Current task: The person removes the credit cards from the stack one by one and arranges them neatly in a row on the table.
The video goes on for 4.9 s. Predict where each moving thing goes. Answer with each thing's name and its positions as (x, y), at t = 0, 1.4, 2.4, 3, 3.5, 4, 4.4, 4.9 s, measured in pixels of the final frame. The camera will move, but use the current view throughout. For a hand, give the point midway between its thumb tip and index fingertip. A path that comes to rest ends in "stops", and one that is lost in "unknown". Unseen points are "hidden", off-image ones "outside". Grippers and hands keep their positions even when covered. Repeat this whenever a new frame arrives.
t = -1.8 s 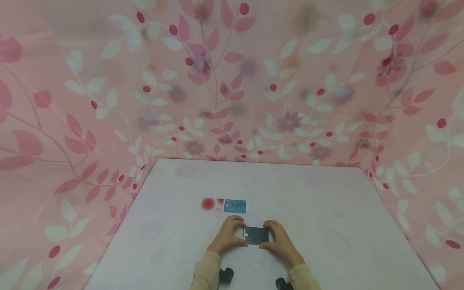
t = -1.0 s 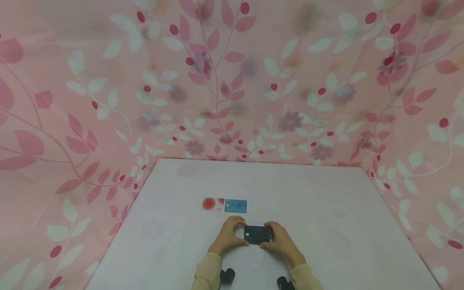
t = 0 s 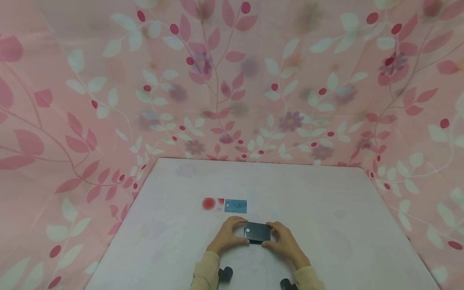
black credit card: (257, 232) (262, 212) (260, 204) stops
left hand: (248, 233) (250, 214) (250, 205) (249, 206) stops
right hand: (263, 235) (269, 215) (266, 205) (265, 207) stops

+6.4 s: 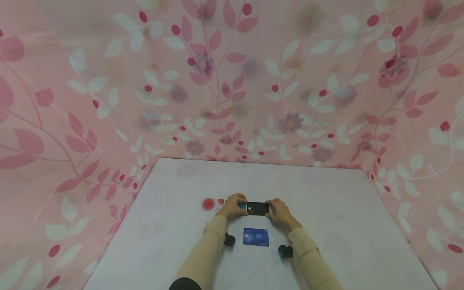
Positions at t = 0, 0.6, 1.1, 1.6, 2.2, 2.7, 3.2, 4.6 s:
left hand: (247, 210) (246, 210) (247, 210) (248, 208) (249, 206) (248, 216) (247, 225) (246, 239)
right hand: (265, 210) (265, 211) (266, 211) (267, 209) (267, 206) (266, 214) (263, 226) (261, 241)

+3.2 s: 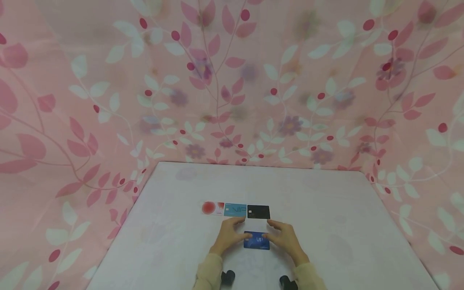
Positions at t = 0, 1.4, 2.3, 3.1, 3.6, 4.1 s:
left hand: (247, 228) (246, 242) stops
right hand: (264, 229) (261, 244) (261, 243) stops

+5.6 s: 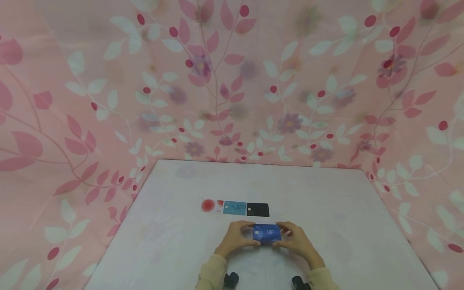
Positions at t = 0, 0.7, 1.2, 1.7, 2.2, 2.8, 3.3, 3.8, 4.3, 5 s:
dark blue VIP card: (267, 233) (275, 227) (281, 221) (286, 214) (288, 210) (289, 208) (290, 208) (289, 210) stops
left hand: (257, 235) (265, 230) (271, 224) (276, 217) (279, 213) (279, 210) (280, 210) (279, 212) (278, 212) (275, 214)
right hand: (274, 235) (282, 229) (288, 223) (293, 216) stops

